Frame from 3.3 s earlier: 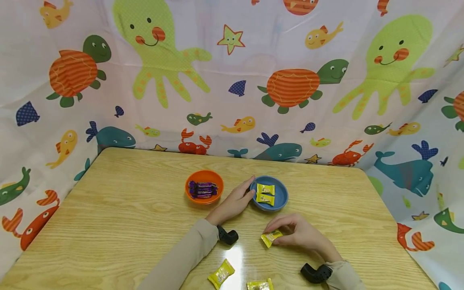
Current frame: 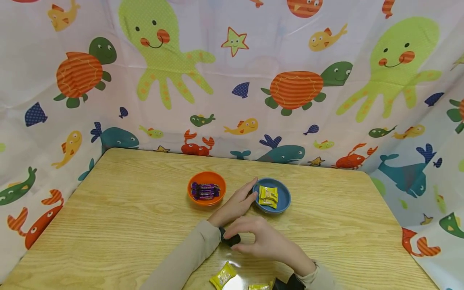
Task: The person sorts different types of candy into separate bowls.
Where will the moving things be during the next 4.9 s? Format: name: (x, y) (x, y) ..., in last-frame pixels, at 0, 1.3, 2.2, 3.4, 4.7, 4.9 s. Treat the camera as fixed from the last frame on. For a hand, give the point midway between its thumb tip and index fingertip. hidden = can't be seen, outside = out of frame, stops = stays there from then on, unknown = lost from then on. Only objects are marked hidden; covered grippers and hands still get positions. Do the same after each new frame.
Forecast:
yellow wrapped candy: (223, 276) (222, 279) (243, 231) (269, 201) (269, 205) (269, 205)
right hand: (230, 241) (223, 278) (242, 231) (269, 202) (275, 215) (276, 233)

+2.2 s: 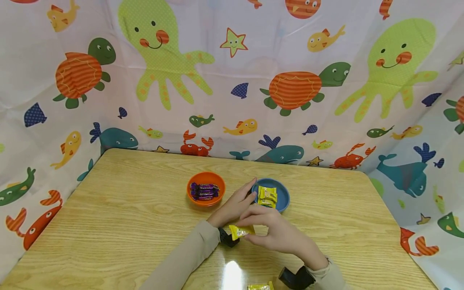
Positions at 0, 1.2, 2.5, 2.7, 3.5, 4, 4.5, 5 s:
yellow wrapped candy: (242, 231) (268, 201) (268, 205) stops
yellow wrapped candy: (260, 288) (260, 288) (260, 288) (260, 288) (261, 288) (260, 288) (263, 271) (269, 208)
right hand: (241, 231) (268, 202) (274, 215) (275, 232) (259, 288) (258, 288) (261, 268) (270, 209)

